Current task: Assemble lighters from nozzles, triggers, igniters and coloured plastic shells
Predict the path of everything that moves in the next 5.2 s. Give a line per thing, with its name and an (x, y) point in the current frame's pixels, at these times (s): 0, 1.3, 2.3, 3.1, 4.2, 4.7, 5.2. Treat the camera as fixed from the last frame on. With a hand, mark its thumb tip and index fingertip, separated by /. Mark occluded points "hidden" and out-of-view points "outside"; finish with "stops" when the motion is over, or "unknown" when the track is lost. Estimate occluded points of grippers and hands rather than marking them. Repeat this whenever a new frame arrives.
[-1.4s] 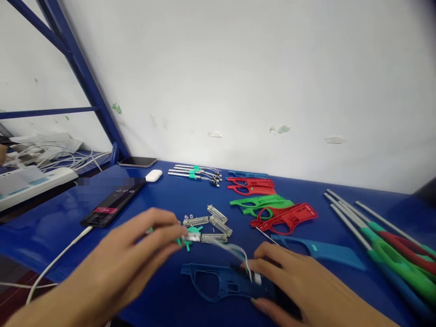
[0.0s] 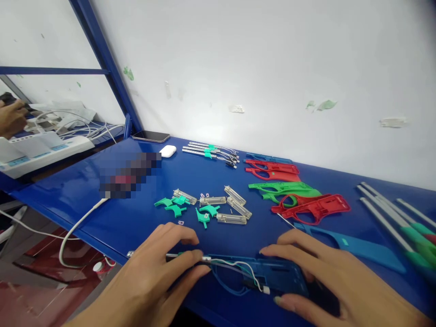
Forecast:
metal nozzle tube with green collar and wires: (191, 257) (154, 257) (160, 250) (152, 254) (161, 253) stops
left hand: (196, 263)/(207, 258) (232, 256)/(236, 269) (229, 258)/(241, 268) (224, 261)/(241, 270) (234, 258)/(242, 267) (229, 262)/(246, 274) (231, 260)/(245, 273)
right hand: (281, 293)/(267, 253) (276, 283)/(258, 281) (278, 282)/(256, 282) (276, 284)/(260, 285) (281, 283)/(264, 284) (276, 282)/(265, 290) (277, 283)/(264, 289)

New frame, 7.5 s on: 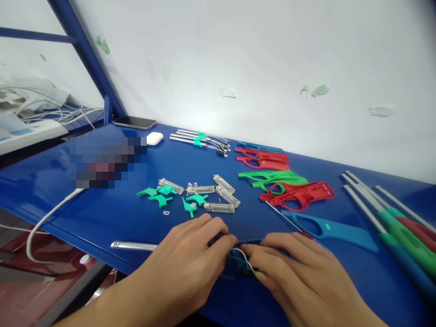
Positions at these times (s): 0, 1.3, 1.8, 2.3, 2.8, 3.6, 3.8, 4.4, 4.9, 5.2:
metal nozzle tube with green collar and wires: (142, 247) (181, 254) (184, 255) (188, 251) (189, 250) (184, 244) stops
green plastic trigger: (189, 207) hidden hidden hidden hidden (190, 209) (190, 211) (186, 212) (192, 225) (202, 236)
left hand: (223, 248)/(237, 250) (175, 262)/(193, 243) (182, 253)/(200, 253) (187, 250)/(203, 252) (188, 248)/(203, 257) (179, 208)/(188, 205) (183, 209)/(185, 210) (178, 208)/(178, 211) (184, 219)/(196, 221) (205, 243)/(209, 232)

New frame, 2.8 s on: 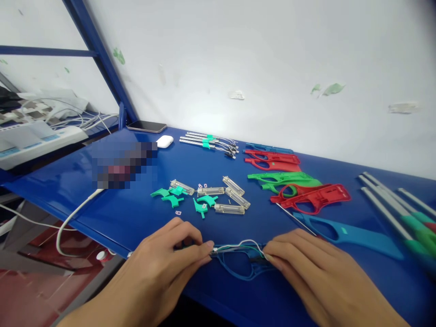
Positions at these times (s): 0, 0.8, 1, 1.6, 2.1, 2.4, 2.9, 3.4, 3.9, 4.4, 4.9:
metal nozzle tube with green collar and wires: (202, 249) (197, 242) (197, 242) (197, 242) (197, 242) (197, 242) (204, 243) (203, 241) (210, 243) (156, 240) (157, 241)
green plastic trigger: hidden (201, 209) (201, 211) (197, 212) (205, 224) (215, 235) (231, 266) (235, 258) (244, 257) (250, 261) (252, 262)
left hand: (201, 247)/(215, 256) (191, 208)/(199, 205) (194, 209)/(196, 210) (190, 208)/(190, 211) (198, 219)/(208, 221) (218, 242)/(221, 231) (220, 248)/(225, 260) (195, 251)/(233, 248) (209, 245)/(240, 249) (223, 249)/(240, 261) (223, 247)/(234, 268)
right hand: (280, 264)/(259, 264) (279, 267)/(257, 263) (281, 268)/(258, 266) (282, 268)/(256, 263) (277, 268)/(262, 264) (276, 267)/(262, 264) (274, 267)/(261, 264) (275, 263)/(263, 262) (273, 262)/(263, 263) (273, 265)/(264, 266) (277, 267)/(272, 273)

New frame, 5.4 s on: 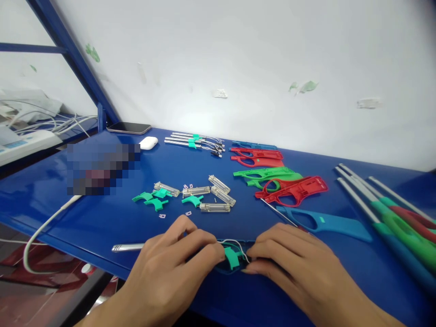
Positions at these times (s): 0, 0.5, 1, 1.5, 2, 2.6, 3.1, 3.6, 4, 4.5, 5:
metal nozzle tube with green collar and wires: (135, 247) (134, 246) (137, 242) (141, 239) (141, 238) (143, 239) (148, 239) stops
left hand: (208, 255)/(223, 257) (206, 249)/(222, 252) (209, 249)/(220, 253) (211, 242)/(222, 243) (194, 241)/(225, 242) (222, 255)/(224, 257) (235, 265)/(234, 257) (229, 254)/(230, 252) (231, 255)/(231, 254) (228, 259)/(228, 257) (236, 257)/(229, 260)
right hand: (250, 261)/(250, 264) (249, 263)/(249, 264) (250, 264)/(246, 265) (251, 260)/(251, 262) (251, 257)/(250, 259) (258, 262)/(247, 266) (253, 259)/(255, 273) (252, 257)/(256, 269) (252, 258)/(264, 272) (253, 270)/(262, 285) (258, 270)/(258, 284)

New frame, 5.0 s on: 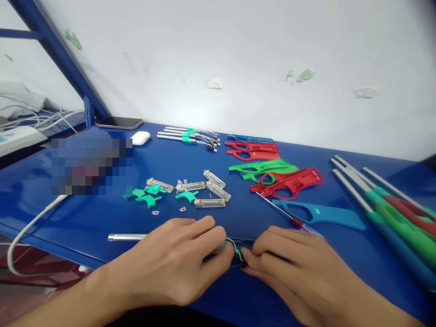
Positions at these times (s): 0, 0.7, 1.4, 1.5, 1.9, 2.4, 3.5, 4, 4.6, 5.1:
metal nozzle tube with green collar and wires: (138, 237) (180, 237) (172, 234) (173, 236) (172, 237) (174, 236) (131, 230) (128, 235) (118, 243) (121, 242)
blue plastic lighter shell half: (243, 251) (243, 250) (241, 251) (241, 251) (242, 251) (242, 251) (245, 251) (243, 250) (252, 248) (251, 248)
left hand: (230, 252)/(224, 255) (193, 240)/(218, 232) (185, 237)/(201, 245) (188, 235)/(199, 246) (192, 237)/(194, 248) (192, 234)/(194, 246) (225, 236)/(235, 236) (227, 239)/(227, 241) (231, 236)/(230, 241) (230, 236)/(234, 236)
right hand: (253, 264)/(253, 278) (252, 263)/(246, 267) (253, 265)/(249, 269) (252, 266)/(252, 272) (251, 265)/(252, 271) (252, 263)/(251, 273) (247, 262)/(253, 269) (246, 259)/(254, 266) (250, 251)/(244, 242) (247, 250)/(243, 241)

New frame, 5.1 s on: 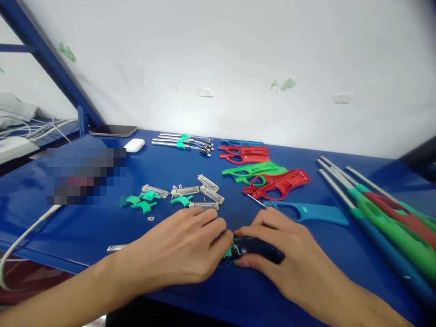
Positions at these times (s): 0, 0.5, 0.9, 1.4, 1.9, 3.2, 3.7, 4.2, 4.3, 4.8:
metal nozzle tube with green collar and wires: (117, 248) (193, 240) (164, 241) (172, 241) (173, 239) (169, 237) (175, 240) stops
left hand: (223, 238)/(228, 238) (201, 246)/(215, 222) (174, 246)/(196, 249) (173, 241)/(214, 240) (171, 239)/(207, 243) (175, 234)/(203, 224) (156, 184)/(164, 183) (165, 198)/(171, 201) (167, 203)/(172, 208) (162, 218)/(180, 221)
right hand: (241, 251)/(236, 242) (241, 259)/(233, 239) (239, 269)/(222, 241) (239, 258)/(222, 245) (239, 256)/(225, 245) (280, 211)/(265, 198) unknown

